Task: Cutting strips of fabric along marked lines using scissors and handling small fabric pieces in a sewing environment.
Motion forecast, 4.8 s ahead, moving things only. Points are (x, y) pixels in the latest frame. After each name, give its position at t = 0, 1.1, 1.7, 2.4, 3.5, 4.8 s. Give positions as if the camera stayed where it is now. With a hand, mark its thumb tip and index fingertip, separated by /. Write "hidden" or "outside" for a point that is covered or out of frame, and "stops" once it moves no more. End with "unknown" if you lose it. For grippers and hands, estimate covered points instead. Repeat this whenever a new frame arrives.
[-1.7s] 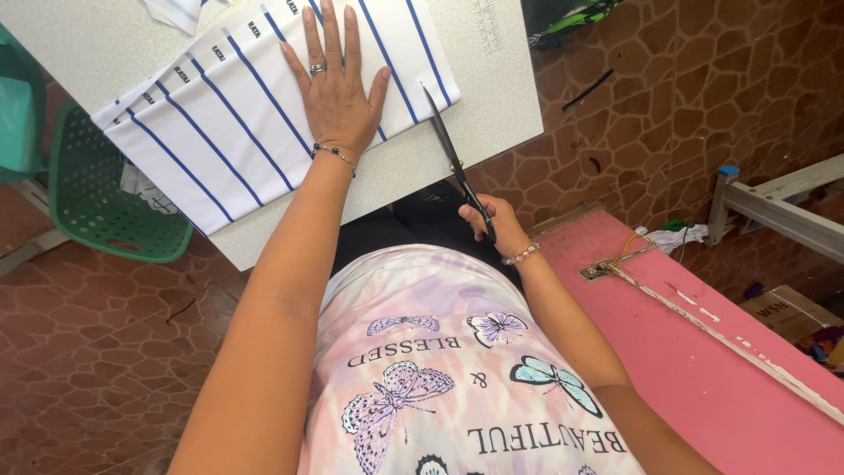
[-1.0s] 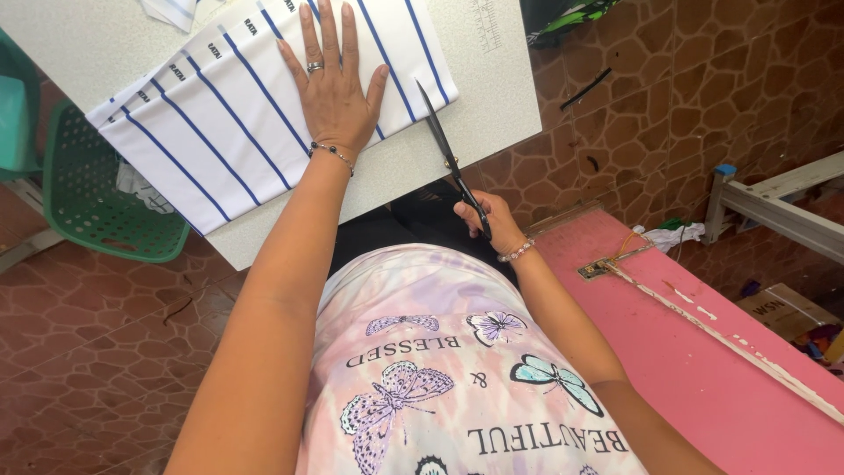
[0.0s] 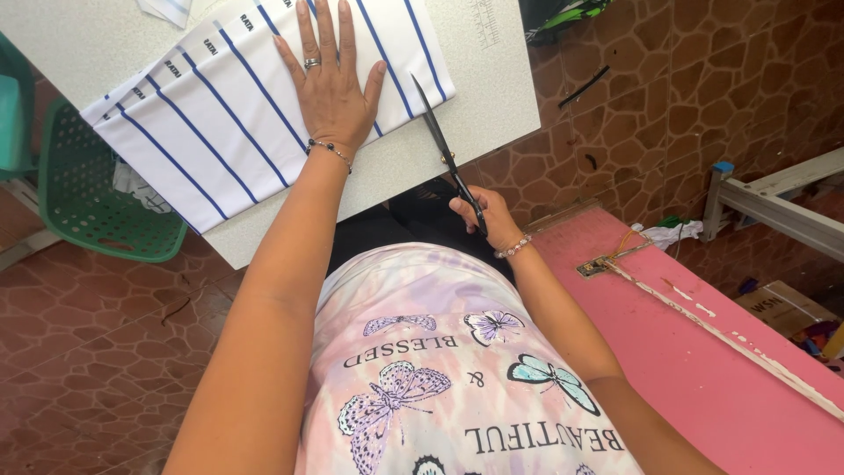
black tailor's scissors: (448, 158) (441, 140) (429, 117) (412, 79) outside outside
white fabric strip with a blue stripe: (426, 47) (426, 47) (426, 47) (426, 47) (426, 47) (505, 79)
left hand: (383, 55)/(344, 4) (369, 53)/(344, 6) (370, 53)/(343, 6) (371, 51)/(339, 2) (374, 41)/outside (524, 154)/(513, 122)
right hand: (450, 201)/(470, 216) (440, 182)/(465, 201) (428, 160)/(459, 184) (411, 126)/(446, 149) (427, 59)/(468, 86) (515, 109)/(521, 96)

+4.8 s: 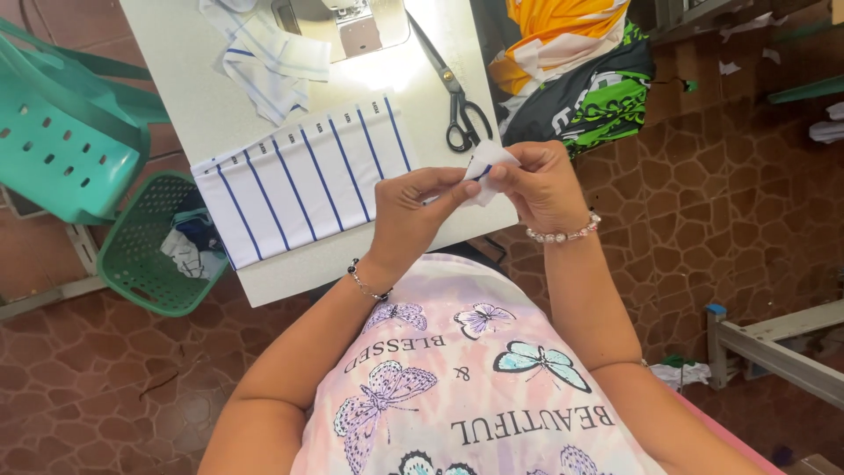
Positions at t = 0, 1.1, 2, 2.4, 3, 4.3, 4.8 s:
white fabric strip with a blue stripe: (485, 172) (472, 180) (522, 136) (521, 128) (527, 129) (467, 166) (468, 163)
left hand: (482, 189)/(477, 172) (486, 191)/(495, 199) (485, 187)/(496, 183) (481, 186)/(491, 183) (488, 185)/(497, 183) (479, 196)/(480, 195) (479, 197)/(478, 197)
right hand: (482, 172)/(488, 168) (501, 159)/(493, 177) (507, 132)/(511, 128) (509, 132)/(513, 118) (513, 126)/(519, 117) (483, 144)/(482, 141) (481, 144)/(480, 137)

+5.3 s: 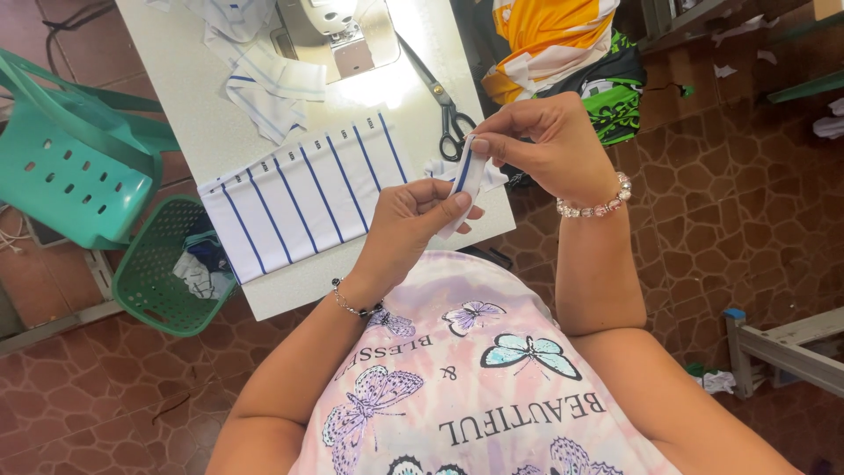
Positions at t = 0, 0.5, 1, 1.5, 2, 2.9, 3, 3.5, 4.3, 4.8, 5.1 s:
black tailor's scissors: (440, 95) (440, 95) (440, 95) (440, 95) (440, 95) (451, 99) (453, 102) (463, 126) (438, 261) (430, 263) (430, 265)
white fabric strip with a blue stripe: (468, 169) (466, 168) (465, 170) (473, 172) (449, 192) hidden hidden hidden hidden hidden hidden
left hand: (474, 197)/(475, 196) (473, 196)/(471, 196) (475, 198)/(472, 198) (479, 214)/(481, 204) (427, 237)/(430, 217) unknown
right hand: (474, 146)/(473, 138) (469, 147)/(467, 139) (470, 147)/(467, 137) (507, 119)/(506, 111) (473, 180)/(478, 163) (455, 145)/(467, 122) (457, 146)/(468, 123) (468, 180)/(481, 173) (442, 306)/(455, 318) (428, 299)/(444, 312) (428, 300)/(440, 312)

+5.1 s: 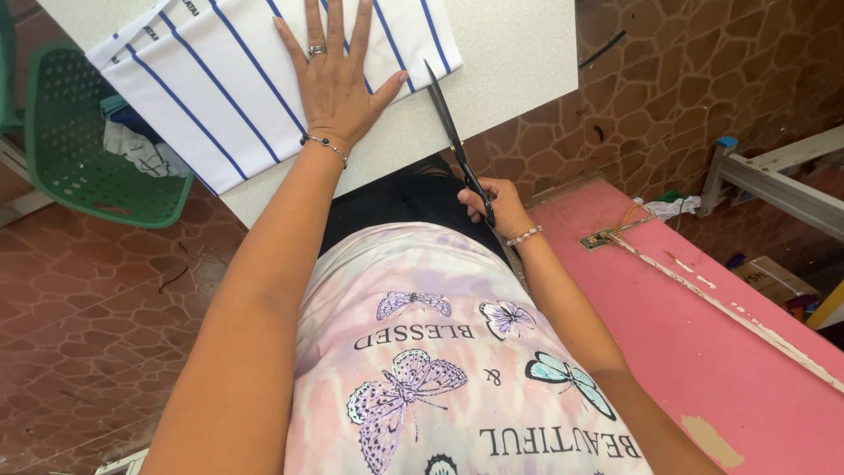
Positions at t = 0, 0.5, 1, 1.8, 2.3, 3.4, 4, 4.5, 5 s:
black tailor's scissors: (458, 149) (457, 144) (450, 135) (441, 109) (430, 85) (418, 48) (406, 9) outside outside
white fabric strip with a blue stripe: (439, 34) (439, 34) (439, 34) (439, 34) (439, 34) (439, 34) (439, 34) (439, 34) outside
left hand: (411, 67)/outside (386, 51)/outside (386, 51)/outside (387, 52)/outside (387, 51)/outside (389, 53)/outside (387, 52)/outside outside outside
right hand: (457, 193)/(469, 205) (457, 188)/(474, 199) (450, 182)/(469, 195) (438, 156)/(464, 173) (431, 137)/(458, 158) (415, 103)/(453, 127) (402, 72)/(441, 95) (488, 11)/(525, 5) outside

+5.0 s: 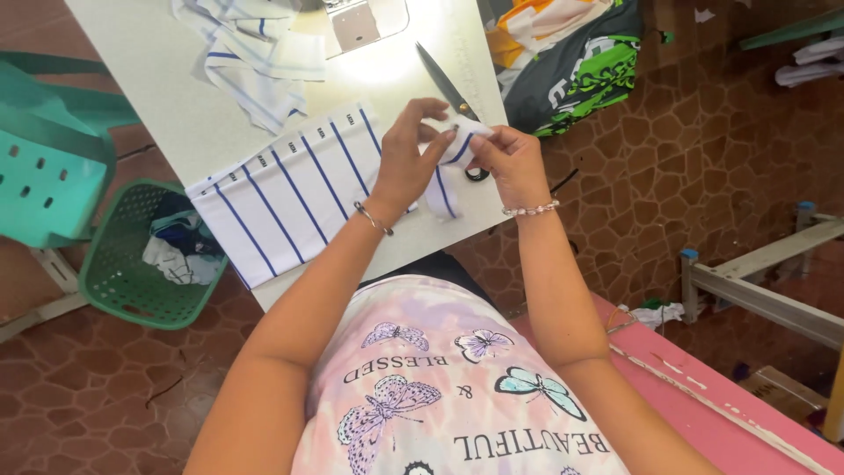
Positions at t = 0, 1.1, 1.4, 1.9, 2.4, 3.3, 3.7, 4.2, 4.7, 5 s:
white fabric strip with a blue stripe: (454, 153) (499, 195) (499, 195) (498, 194) (501, 190) (557, 185) (565, 183) (607, 198) (602, 187) (596, 186)
left hand: (453, 135)/(449, 114) (510, 208)/(506, 198) (510, 213)/(505, 206) (508, 213)/(499, 204) (507, 209)/(503, 203) (511, 233)/(513, 237) (518, 238)/(518, 242) (444, 270)/(430, 260) (423, 252)/(420, 261) (419, 254)/(419, 261)
right hand: (470, 142)/(471, 140) (515, 178)/(515, 175) (515, 176)/(516, 175) (511, 173)/(513, 171) (512, 160)/(517, 162) (614, 129)/(610, 131) (624, 132)/(620, 134) (806, 137)/(800, 131) (802, 137)/(800, 122) (787, 136)/(787, 121)

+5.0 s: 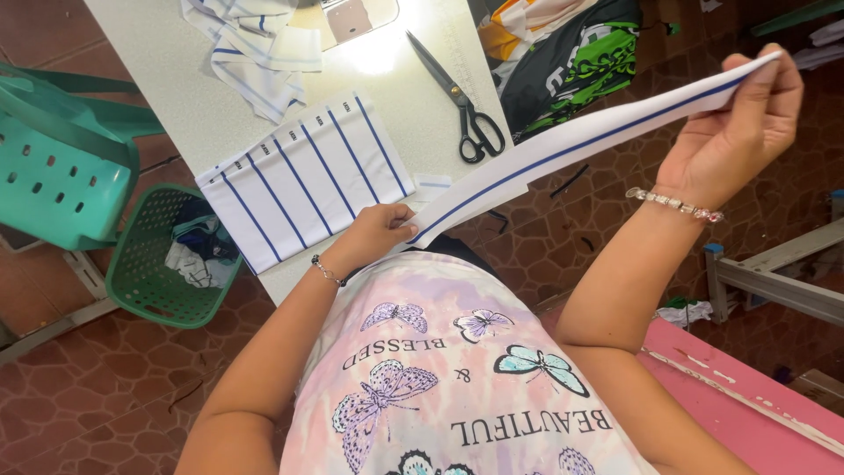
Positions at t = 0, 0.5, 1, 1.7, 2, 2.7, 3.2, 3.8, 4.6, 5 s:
white fabric strip with a blue stripe: (580, 141) (495, 161) (480, 156) (491, 156) (490, 154) (484, 156) (489, 151) (495, 164) (492, 157) (491, 146)
left hand: (414, 228)/(414, 235) (508, 194)/(497, 130) (482, 168)/(470, 158) (492, 168)/(486, 146) (491, 166)/(484, 144) (493, 167)/(488, 137) (492, 159)/(494, 150) (495, 164)/(500, 164) stops
right hand: (768, 68)/(767, 55) (560, 145)/(551, 139) (527, 132)/(498, 121) (513, 139)/(522, 104) (514, 135)/(522, 100) (513, 139)/(519, 103) (501, 150)/(509, 112) (512, 162)/(497, 149) (514, 128)/(501, 146) (497, 139)/(497, 131)

